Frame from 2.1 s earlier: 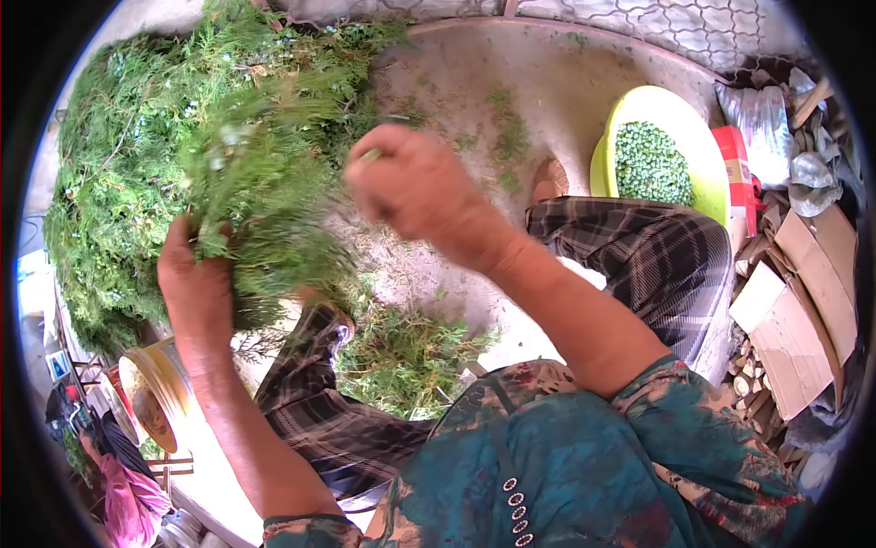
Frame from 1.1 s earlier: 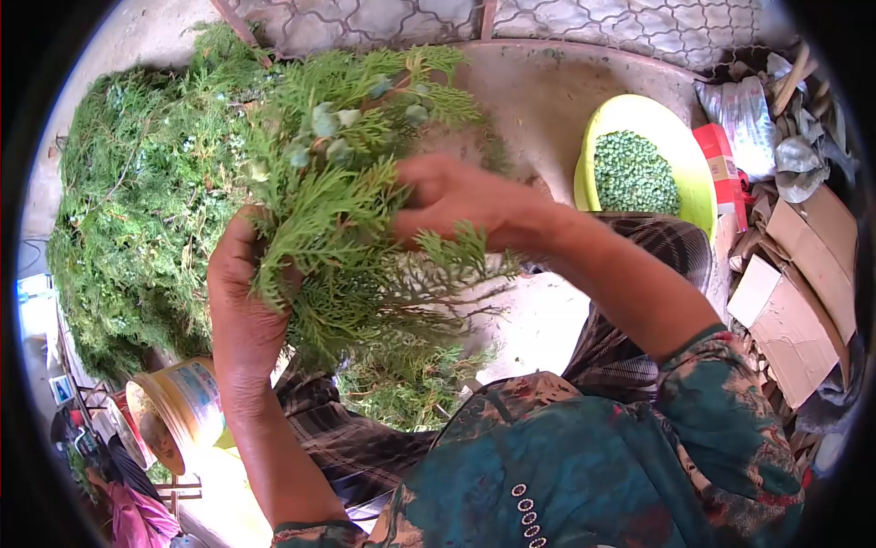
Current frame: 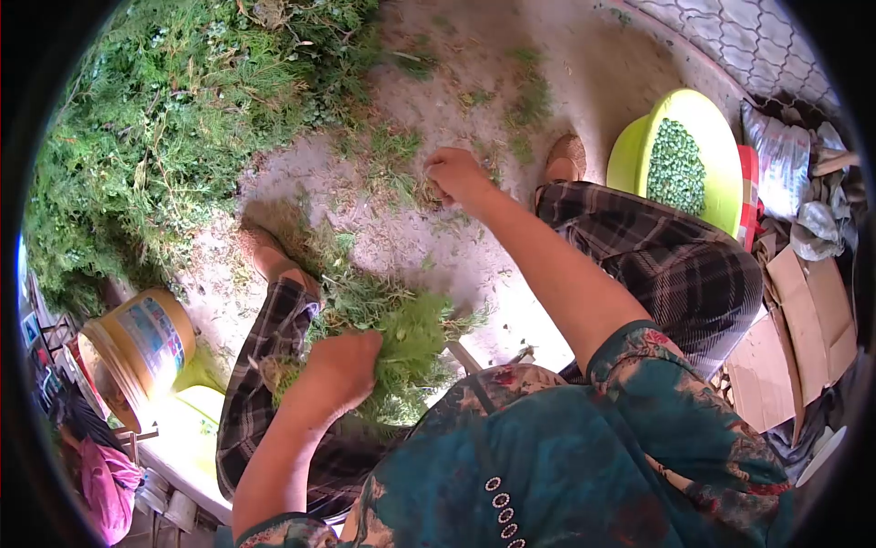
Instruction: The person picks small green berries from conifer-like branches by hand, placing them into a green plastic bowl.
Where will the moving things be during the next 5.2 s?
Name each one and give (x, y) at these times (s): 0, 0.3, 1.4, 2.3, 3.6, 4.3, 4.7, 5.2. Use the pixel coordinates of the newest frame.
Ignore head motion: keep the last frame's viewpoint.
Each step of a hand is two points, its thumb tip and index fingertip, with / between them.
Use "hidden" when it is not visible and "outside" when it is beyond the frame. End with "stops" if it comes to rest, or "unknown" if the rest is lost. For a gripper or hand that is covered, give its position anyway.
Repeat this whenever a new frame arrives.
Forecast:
conifer branch with green berries: (404, 349) (362, 316) (86, 157) outside (138, 221) (153, 229) (75, 286) (62, 249)
left hand: (362, 355)/(366, 344) (322, 349)/(326, 332) (81, 270)/(64, 241) unknown
right hand: (427, 168)/(425, 172) (351, 156)/(348, 154) unknown

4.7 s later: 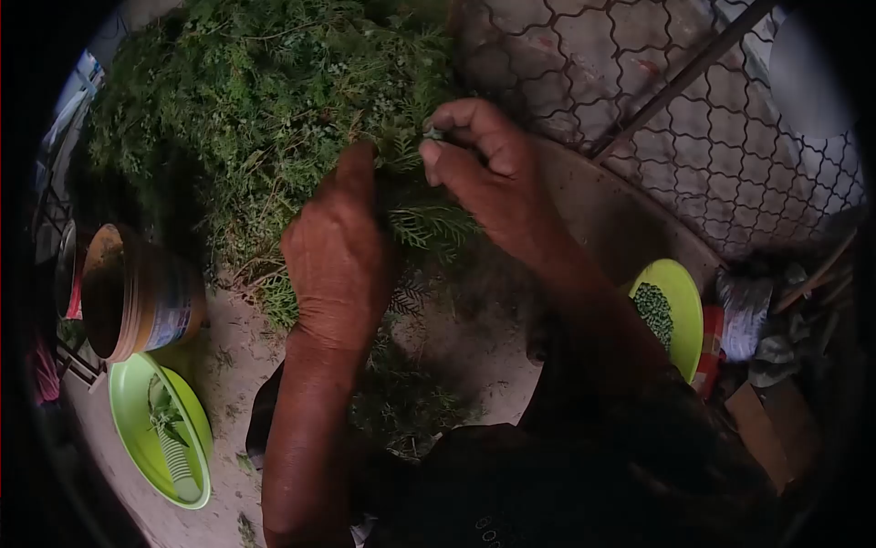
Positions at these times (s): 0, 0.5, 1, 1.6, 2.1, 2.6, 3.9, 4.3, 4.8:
conifer branch with green berries: (404, 185) (510, 188) (443, 146) (474, 162) (455, 147) (441, 149) hidden hidden hidden
handful of green berries: (433, 134) (574, 161) hidden hidden (592, 141) (639, 128) hidden hidden hidden
left hand: (369, 197)/(377, 164) (436, 212)/(471, 155) (388, 191)/(386, 151) (432, 206)/(446, 157) (417, 192)/(398, 156) (407, 187)/(375, 164) (389, 186)/(387, 174) (388, 176)/(393, 164) (398, 183)/(387, 174)
right hand: (441, 145)/(443, 127) (563, 112)/(550, 118) (567, 125)/(549, 129) (507, 143)/(517, 117) (606, 100)/(585, 119) (633, 101)/(628, 113) (495, 167)/(493, 155) (475, 165)/(474, 159) (471, 172)/(453, 179)

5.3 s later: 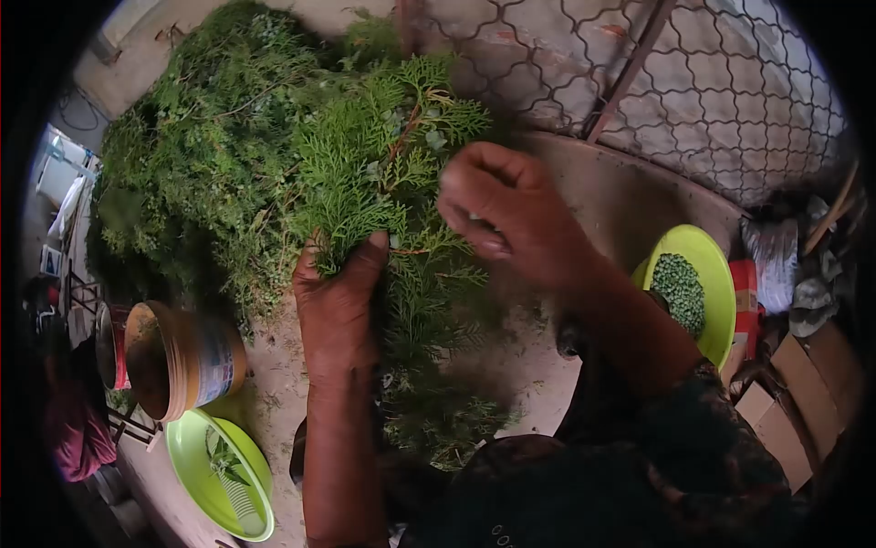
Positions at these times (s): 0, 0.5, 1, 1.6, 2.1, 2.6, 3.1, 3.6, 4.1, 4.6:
conifer branch with green berries: (376, 205) (480, 189) (511, 218) (573, 192) (566, 202) (574, 213) (557, 227) (557, 233) (556, 239) (519, 254)
left hand: (380, 236)/(360, 212) (489, 225)/(469, 200) (500, 208)/(487, 196) (553, 200)/(537, 190) (561, 206)/(550, 193) (567, 218)/(559, 201) (558, 212)/(534, 195) (558, 214)/(538, 198) (554, 210)/(542, 192) (505, 216)/(508, 215)
right hand: (463, 171)/(450, 189) (510, 240)/(510, 224) (709, 187)/(702, 182) (700, 253)/(704, 245) (614, 209)/(615, 185) (609, 192)/(604, 182) (598, 211)/(600, 194) (605, 209)/(594, 199) (612, 217)/(604, 206) (580, 218)/(574, 210)

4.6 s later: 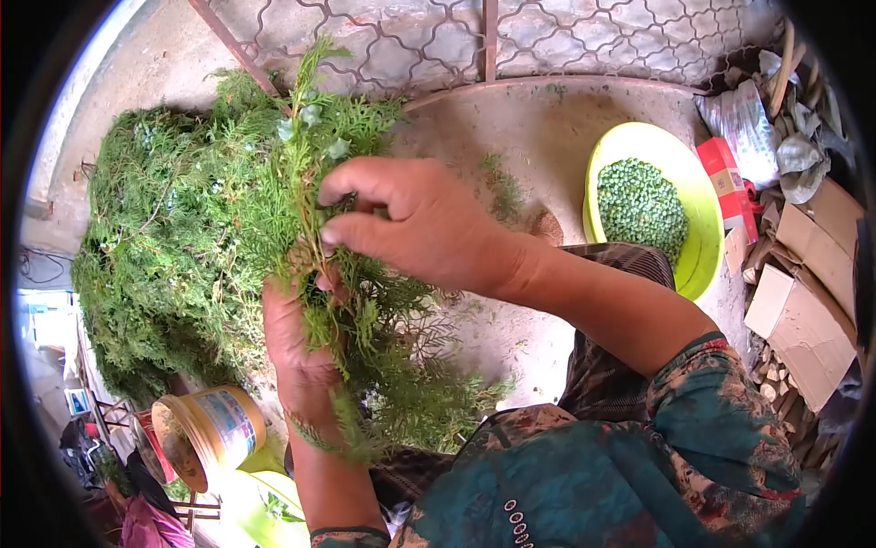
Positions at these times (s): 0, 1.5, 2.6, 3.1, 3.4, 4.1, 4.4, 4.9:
conifer branch with green berries: (335, 267) (316, 266) (347, 266) (365, 275) (350, 268) (346, 289) (322, 272) (300, 315)
handful of green berries: hidden hidden hidden hidden (460, 169) (374, 211) (381, 216) (693, 118)
left hand: (298, 243)/(313, 235) (269, 288)/(291, 264) (310, 265)/(334, 255) (332, 260)/(349, 261) (305, 265)/(327, 253) (303, 265)/(333, 250) (320, 256)/(353, 241) (270, 301)/(290, 283)
right hand: (336, 219)/(342, 207) (588, 36)/(584, 28) (450, 153)/(432, 167) (394, 191)/(401, 207) (443, 150)/(438, 154) (368, 229)/(358, 222) (390, 204)/(384, 197) (669, 123)/(674, 111)

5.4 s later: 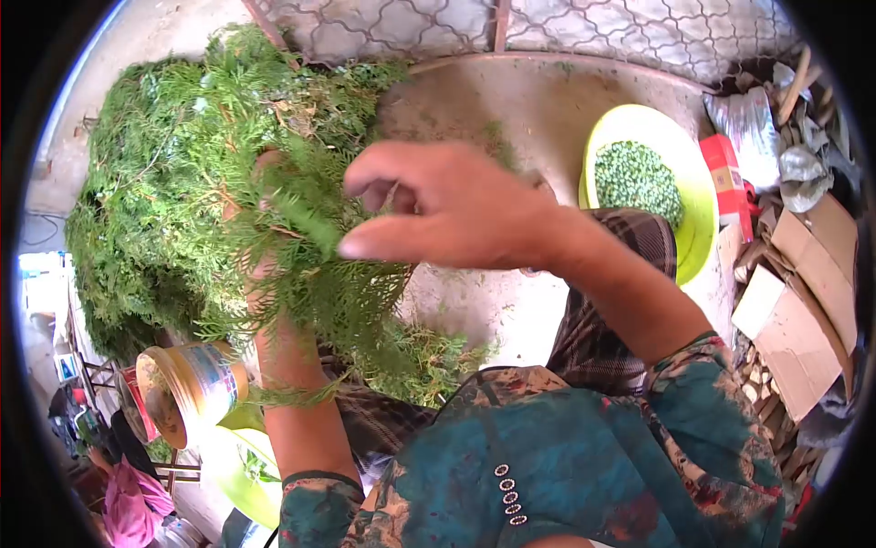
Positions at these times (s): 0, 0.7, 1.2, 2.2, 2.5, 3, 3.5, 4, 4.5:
conifer branch with green berries: (287, 233) (299, 125) (285, 117) (325, 147) (330, 153) (346, 167) (356, 162) (342, 166) (353, 179)
handful of green berries: hidden hidden hidden hidden hidden hidden hidden (520, 71) (438, 126)
left hand: (270, 174)/(287, 153) (252, 169)/(257, 146) (277, 152)/(273, 145) (296, 184)/(286, 186) (305, 188)/(296, 187) (329, 190)/(324, 182) (344, 182)/(338, 170) (307, 197)/(274, 176) (337, 199)/(331, 193)
right hand: (354, 249)/(379, 206) (380, 197)/(354, 156) (393, 140)/(393, 124) (431, 95)/(432, 107) (413, 116)/(405, 129) (454, 67)/(446, 94) (393, 141)/(404, 133) (507, 31)/(492, 48) (409, 142)/(404, 136)

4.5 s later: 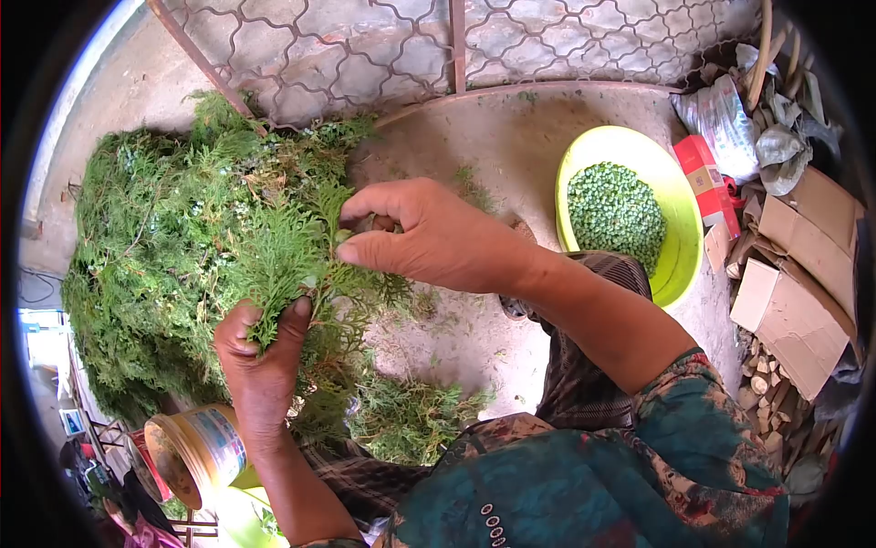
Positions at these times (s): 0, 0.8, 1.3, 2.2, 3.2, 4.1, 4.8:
conifer branch with green berries: (312, 281) (344, 325) (306, 291) (307, 281) (182, 375) hidden hidden
handful of green berries: (381, 223) hidden hidden (340, 262) (448, 155) (389, 184) hidden
left hand: (300, 302)/(293, 297) (312, 352)/(279, 325) (304, 297)/(302, 287) (310, 290)/(307, 273) (111, 364)/(107, 334) (332, 428)/(321, 423) (260, 339)/(263, 339)
right hand: (352, 250)/(351, 235) (325, 265)/(325, 289) (338, 240)/(357, 252) (326, 277)/(328, 266) (416, 115)/(412, 134) (355, 147)/(356, 162) (566, 188)/(565, 160)

